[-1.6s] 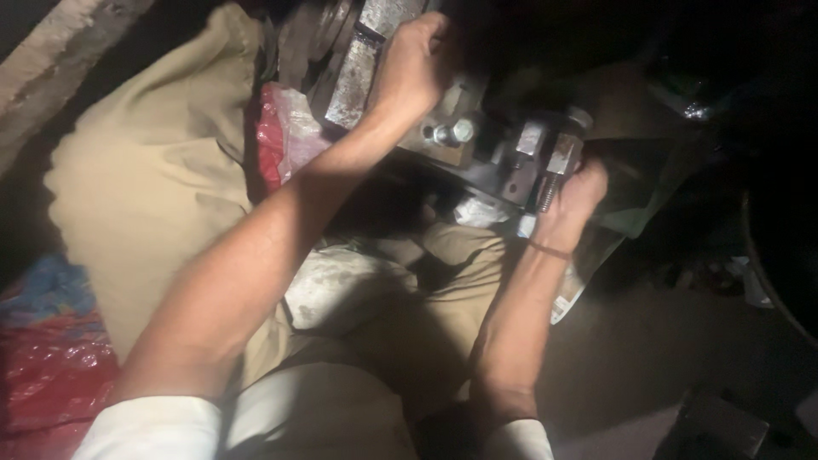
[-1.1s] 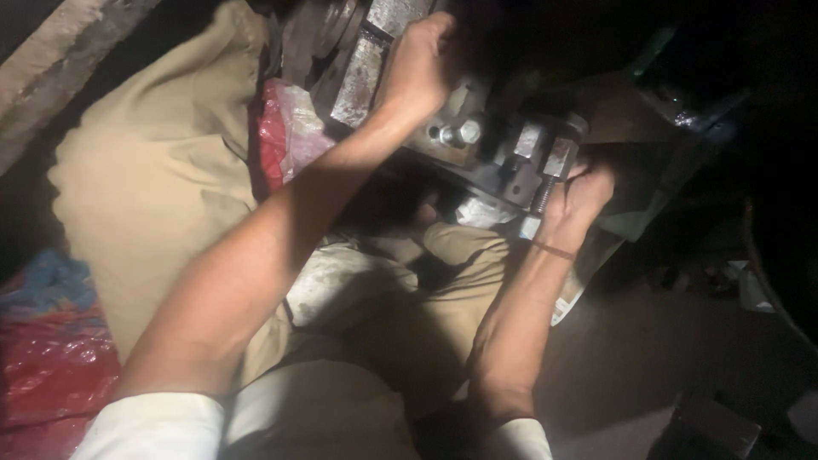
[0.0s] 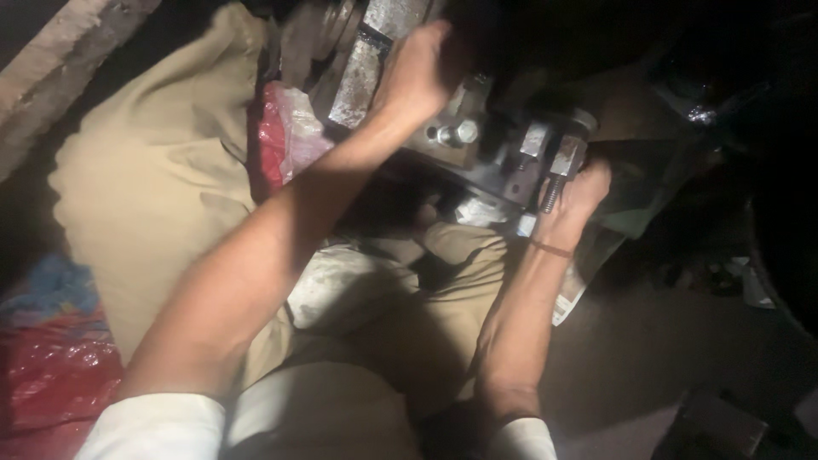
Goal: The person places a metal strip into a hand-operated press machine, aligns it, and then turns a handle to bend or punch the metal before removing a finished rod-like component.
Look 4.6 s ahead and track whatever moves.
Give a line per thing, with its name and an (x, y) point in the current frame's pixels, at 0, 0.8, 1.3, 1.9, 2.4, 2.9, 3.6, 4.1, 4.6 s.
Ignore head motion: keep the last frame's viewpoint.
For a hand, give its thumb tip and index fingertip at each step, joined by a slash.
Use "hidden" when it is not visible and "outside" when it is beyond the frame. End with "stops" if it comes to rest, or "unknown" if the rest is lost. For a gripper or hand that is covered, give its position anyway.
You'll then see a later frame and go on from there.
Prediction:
left hand: (459, 44)/(463, 40) (490, 67)/(471, 59) (488, 102)/(480, 104) (503, 97)/(498, 96) (494, 95)/(489, 95) (495, 89)/(484, 91) (508, 83)/(498, 94) (486, 78)/(485, 83) (478, 76)/(464, 83)
right hand: (573, 149)/(572, 163) (588, 167)/(583, 162) (588, 170)/(583, 163) (585, 173)/(579, 161) (577, 171)/(579, 165) (600, 173)/(587, 154) (601, 175)/(597, 155) (599, 171)/(595, 155) (599, 164)/(596, 155)

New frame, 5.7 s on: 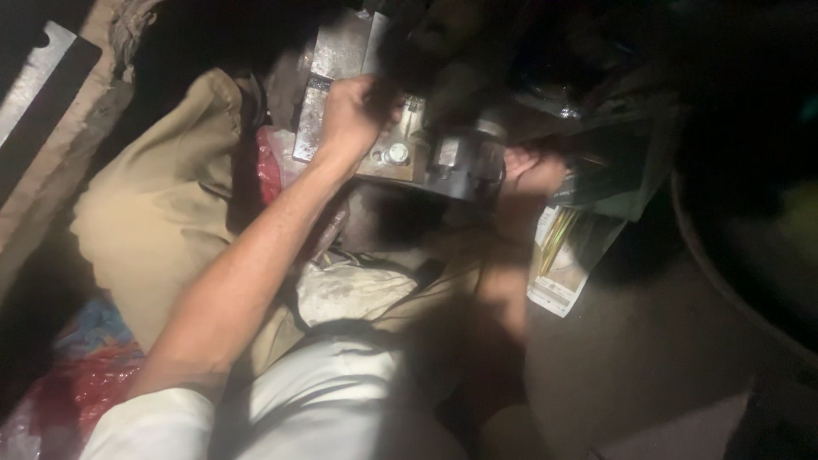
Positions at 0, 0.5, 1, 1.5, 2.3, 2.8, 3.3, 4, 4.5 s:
left hand: (391, 91)/(402, 96) (393, 90)/(399, 104) (398, 89)/(402, 105) (392, 79)/(401, 110) (391, 91)/(400, 103) (398, 81)/(402, 113) (395, 88)/(401, 111) (389, 91)/(396, 105) (398, 77)/(403, 111)
right hand: (551, 149)/(542, 147) (544, 142)/(544, 134) (513, 138)/(527, 130) (549, 146)/(543, 144) (552, 144)/(549, 148) (561, 141)/(553, 124) (551, 148)/(549, 147) (556, 144)/(551, 150) (555, 142)/(554, 122)

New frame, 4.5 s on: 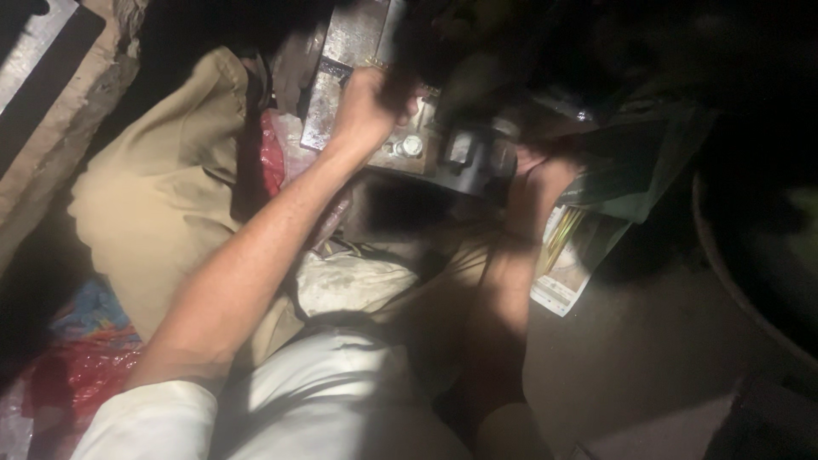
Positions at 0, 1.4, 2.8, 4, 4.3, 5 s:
perforated brass strip: (376, 64) (367, 61) (366, 58) (357, 58) (352, 57) (357, 62)
left hand: (411, 70)/(415, 105) (410, 71)/(412, 104) (409, 78)/(415, 99) (419, 82)/(424, 104) (422, 84)/(424, 108) (428, 96)/(429, 114)
right hand: (562, 145)/(562, 125) (558, 146)/(550, 149) (545, 144)/(532, 150) (547, 159)/(537, 142) (540, 162)/(526, 156) (533, 154)/(530, 142)

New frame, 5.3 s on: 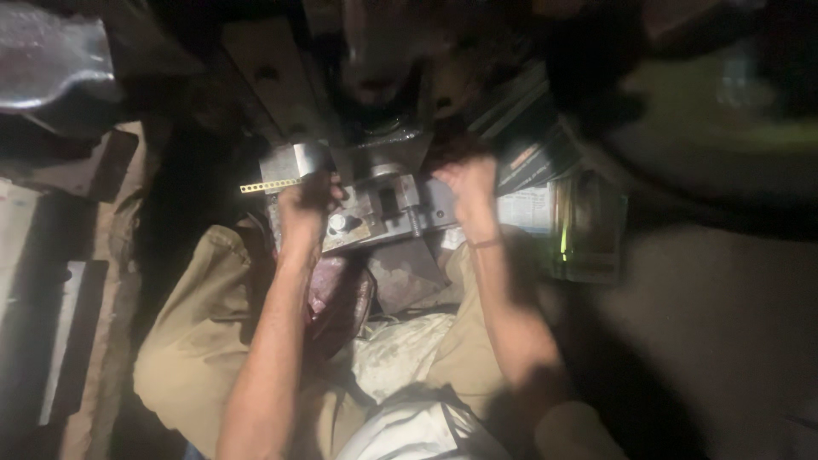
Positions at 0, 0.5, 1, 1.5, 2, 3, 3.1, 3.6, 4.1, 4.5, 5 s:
right hand: (471, 156)/(469, 150) (479, 151)/(469, 148) (483, 155)/(475, 143) (471, 153)/(473, 149) (484, 146)/(469, 138) (475, 152)/(478, 146) (471, 151)/(474, 147) (468, 165)/(467, 147) (473, 155)/(481, 147) stops

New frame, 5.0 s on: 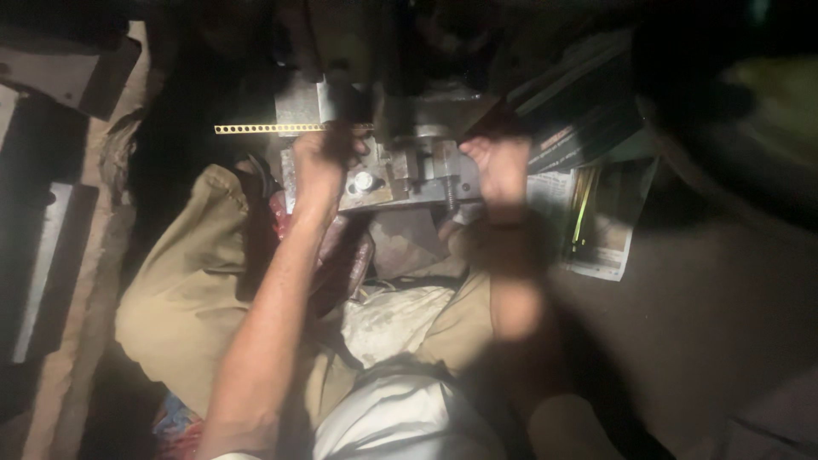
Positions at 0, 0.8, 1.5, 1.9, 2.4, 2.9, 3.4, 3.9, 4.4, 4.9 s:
perforated brass strip: (271, 128) (265, 129) (263, 128) (260, 126) (257, 131) (254, 128) (254, 128) (252, 129) stops
right hand: (501, 129)/(497, 124) (490, 137)/(501, 132) (488, 131)/(489, 129) (491, 130)/(503, 121) (491, 130)/(499, 129) (488, 131)/(490, 127) (485, 128)/(482, 122) (486, 132)/(494, 127) (484, 130)/(488, 130) (483, 133)/(476, 132)

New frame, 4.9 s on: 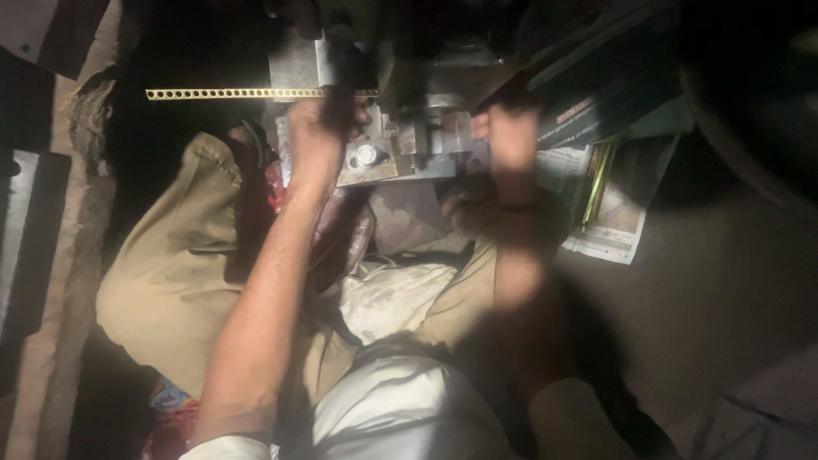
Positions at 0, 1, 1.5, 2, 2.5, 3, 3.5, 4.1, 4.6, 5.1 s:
perforated brass strip: (242, 93) (228, 87) (226, 91) (227, 88) (216, 88) (214, 89) (214, 88) (191, 93) (269, 81) (268, 86)
left hand: (347, 86)/(363, 108) (351, 84)/(366, 99) (344, 83)/(364, 104) (344, 86)/(363, 102) (353, 91)/(365, 103) (346, 86)/(365, 101) (345, 88)/(362, 102) (337, 89)/(354, 98) (330, 76)/(342, 91) (329, 86)/(340, 92)
right hand: (493, 106)/(486, 104) (486, 102)/(483, 99) (487, 108)/(487, 106) (489, 109)/(495, 100) (481, 106)/(476, 103) (489, 102)/(496, 100) (476, 108)/(472, 108) (463, 128)/(466, 132) (597, 194)/(605, 193) (580, 222)/(582, 221)

